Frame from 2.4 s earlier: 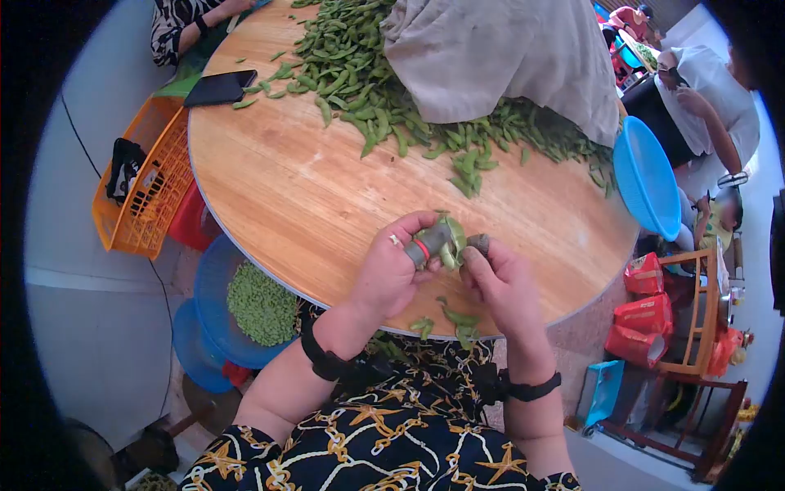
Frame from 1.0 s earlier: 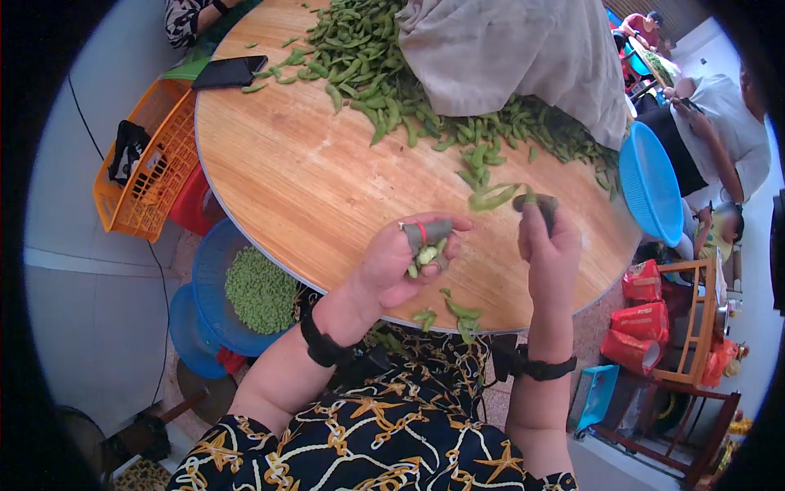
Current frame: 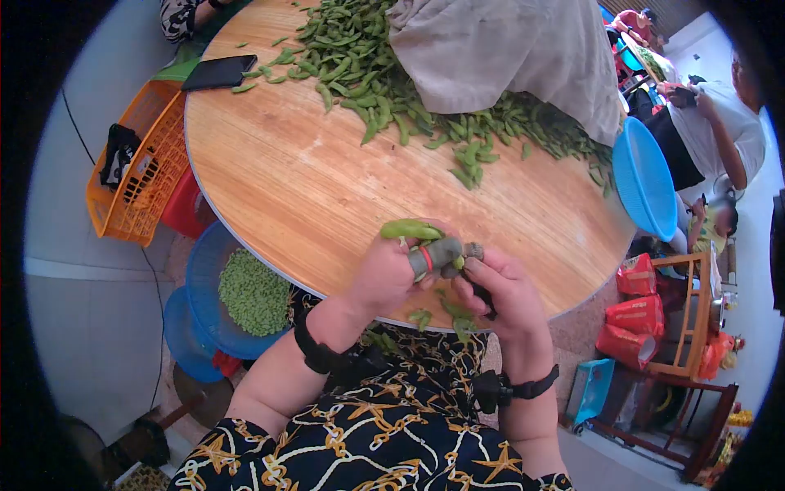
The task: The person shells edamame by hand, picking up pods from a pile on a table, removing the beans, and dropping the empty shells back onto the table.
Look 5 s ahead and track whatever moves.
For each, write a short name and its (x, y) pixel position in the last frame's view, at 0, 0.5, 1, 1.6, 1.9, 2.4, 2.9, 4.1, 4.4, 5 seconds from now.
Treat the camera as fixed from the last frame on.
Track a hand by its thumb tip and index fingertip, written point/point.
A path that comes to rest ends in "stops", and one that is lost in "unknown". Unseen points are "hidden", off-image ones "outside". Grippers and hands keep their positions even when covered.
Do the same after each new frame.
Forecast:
small black-handled knife: (480, 292) (476, 280) hidden hidden hidden hidden hidden (461, 285) (463, 286) (466, 293)
handful of shelled beans: (418, 265) (420, 266) (219, 272) hidden hidden hidden hidden hidden hidden hidden
bunch of edamame pods: hidden hidden (517, 123) (515, 135) (457, 172) stops
green edamame pod: hidden hidden hidden hidden hidden (471, 220) (456, 235) (432, 246) (437, 249) (448, 256)
left hand: (448, 246)/(450, 240) (441, 233)/(444, 224) (209, 244)/(216, 228) (204, 265)/(206, 256) (213, 245)/(224, 230) (460, 276)/(475, 252) (445, 247)/(446, 237) (436, 223)/(435, 226) (440, 228)/(434, 233) (454, 235)/(455, 245)
right hand: (472, 256)/(466, 278) (468, 247)/(457, 257) (541, 218)/(540, 211) (529, 144)/(536, 140) (512, 171)/(514, 169) (488, 231)/(500, 223) (502, 239)/(500, 241) (455, 254)/(444, 280) (456, 253)/(444, 274) (457, 260)/(450, 277)

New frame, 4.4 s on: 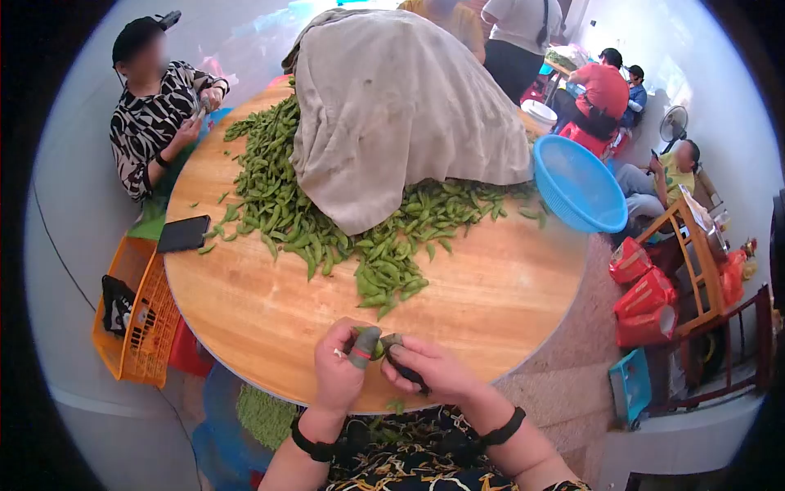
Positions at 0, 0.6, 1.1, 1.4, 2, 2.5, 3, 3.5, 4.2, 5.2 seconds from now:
green edamame pod: (378, 350) (387, 353) (383, 335) (367, 331) hidden hidden hidden hidden hidden hidden
left hand: (375, 333)/(374, 337) (380, 338)/(388, 343) (376, 336)/(379, 320) (363, 336)/(367, 319) (404, 371)/(408, 353) (349, 322)/(356, 321) (400, 358)/(400, 347) (336, 324)/(340, 307) (348, 325)/(352, 311) (367, 340)/(365, 331)
right hand: (392, 348)/(389, 367) (398, 352)/(398, 366) (392, 349)/(396, 360) (396, 316)/(404, 311) (412, 349)/(413, 359) (402, 372)/(410, 377) (400, 325)/(402, 335) (393, 321)/(398, 312) (412, 320)/(412, 315) (380, 326)/(386, 348)

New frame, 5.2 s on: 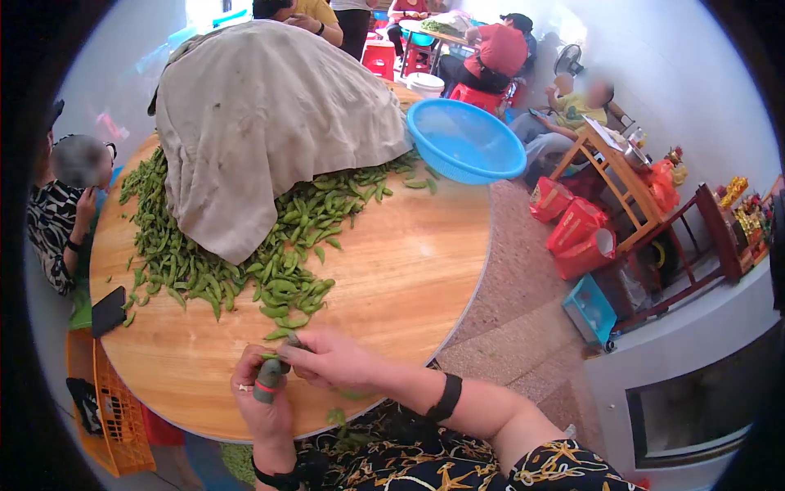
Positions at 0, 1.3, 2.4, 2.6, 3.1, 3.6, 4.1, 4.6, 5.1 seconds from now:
small black-handled knife: hidden hidden hidden hidden (326, 382) (335, 386) (337, 378) (339, 369) hidden
green edamame pod: hidden (276, 329) (304, 328) (300, 366) (292, 369) (299, 379) (286, 373) (274, 366) (271, 344)
left hand: (274, 366)/(270, 357) (290, 362)/(290, 352) (323, 374)/(307, 347) (318, 373)/(304, 353) (280, 361)/(282, 356) (295, 369)/(296, 366) (289, 359)/(286, 353) (289, 372)/(283, 349) (267, 353)/(266, 336)
right hand: (280, 349)/(295, 369) (303, 362)/(305, 371) (318, 344)/(325, 345) (311, 357)/(319, 356) (305, 364)/(312, 380) (310, 370)/(312, 384) (306, 368)/(319, 368) (310, 351)/(311, 366) (290, 369)/(292, 356)

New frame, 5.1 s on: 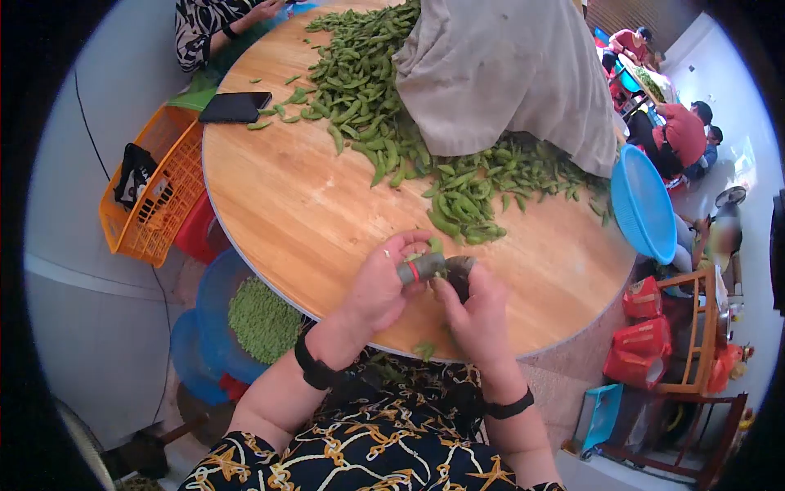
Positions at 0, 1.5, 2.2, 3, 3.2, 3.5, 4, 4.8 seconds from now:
small black-handled knife: hidden hidden hidden hidden (492, 312) (483, 315) (469, 320) (480, 325)
green edamame pod: (435, 247) (468, 274) (451, 259) (455, 257) (471, 258) hidden hidden hidden
green edamame pod: hidden hidden hidden hidden hidden (435, 265) (441, 270) (412, 234)
left hand: (429, 252)/(429, 236) (453, 292)/(463, 269) (433, 264)/(436, 257) (428, 261)/(443, 251) (436, 270)/(443, 262) (449, 273)/(454, 263) (453, 287)/(451, 278) (413, 248)/(418, 231)
right hand: (439, 282)/(448, 272) (463, 292)/(466, 294) (460, 267)/(461, 269) (474, 264)/(470, 264) (493, 269)/(481, 273) (462, 280)/(455, 288) (462, 291)/(451, 303) (451, 256)/(457, 258)

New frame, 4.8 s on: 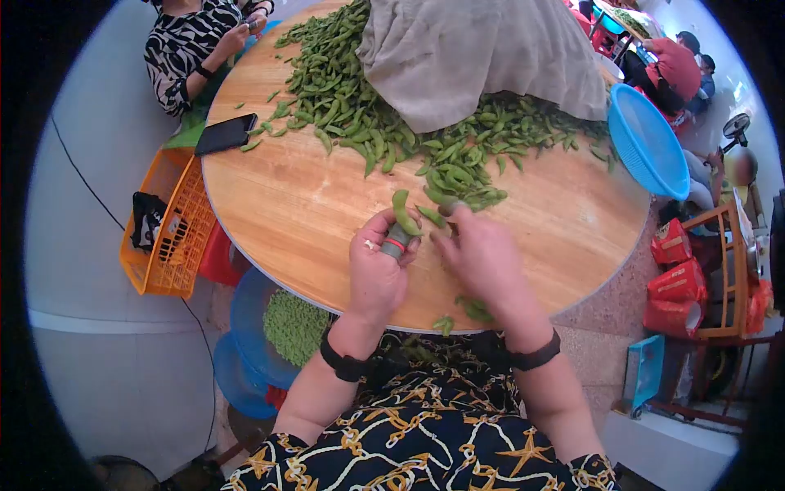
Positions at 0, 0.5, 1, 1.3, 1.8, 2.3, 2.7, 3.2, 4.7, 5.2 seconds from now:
small black-handled knife: (489, 290) (496, 291) (489, 293) (492, 294) (498, 296) (503, 298) hidden hidden hidden (500, 308)
green edamame pod: (432, 216) (461, 259) (463, 250) (456, 242) (459, 238) (477, 271) (480, 194) hidden hidden hidden
green edamame pod: hidden hidden hidden hidden hidden hidden hidden (466, 255) (477, 252) (495, 283)
left hand: (408, 226)/(409, 208) (453, 257)/(460, 241) (458, 253)/(458, 247) (470, 248)/(471, 247) (463, 248)/(466, 219) (458, 265)/(479, 248) (442, 239)/(450, 235) (458, 248)/(461, 236) (470, 265)/(475, 229) (473, 287)/(488, 268)
right hand: (449, 226)/(456, 227) (477, 258)/(473, 276) (477, 261)/(473, 280) (472, 260)/(466, 275) (484, 235)/(478, 245) (497, 244)/(494, 257) (504, 204)/(510, 194) (473, 253)/(474, 257) (495, 245)/(481, 248) (495, 257)/(488, 259)

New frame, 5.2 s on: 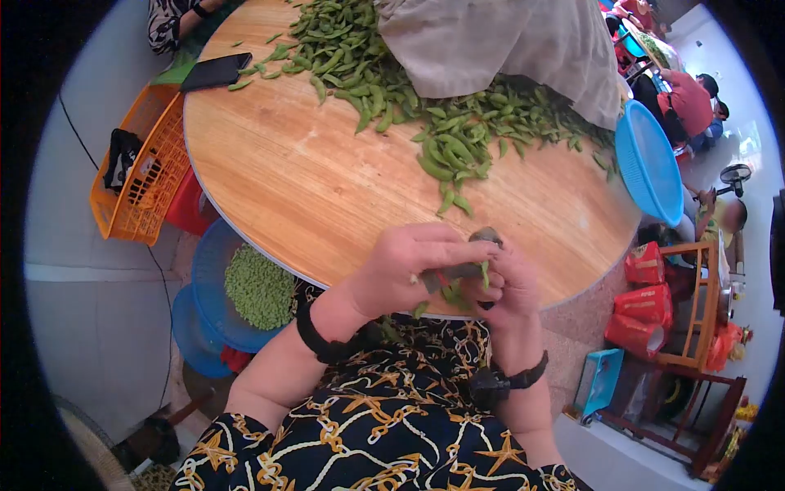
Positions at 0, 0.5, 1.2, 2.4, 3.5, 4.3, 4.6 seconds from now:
small black-handled knife: (486, 298) (478, 286) (467, 269) hidden hidden (466, 269) (470, 274)
green edamame pod: (464, 205) (461, 206) (451, 226) (468, 284) hidden hidden hidden
green edamame pod: hidden hidden (464, 209) (464, 206) (469, 204) (448, 230) (448, 245)
left hand: (460, 271)/(481, 254) (406, 192)/(409, 177) (438, 221)/(442, 215) (443, 224)/(441, 211) (472, 290)/(486, 284) (442, 222)/(441, 216) (441, 228)/(446, 227)
right hand: (489, 243)/(480, 243) (457, 218)/(464, 198) (464, 236)/(451, 257) (482, 206)/(489, 204) (475, 214)/(486, 208) (463, 241)/(453, 263) (465, 238)/(454, 252)

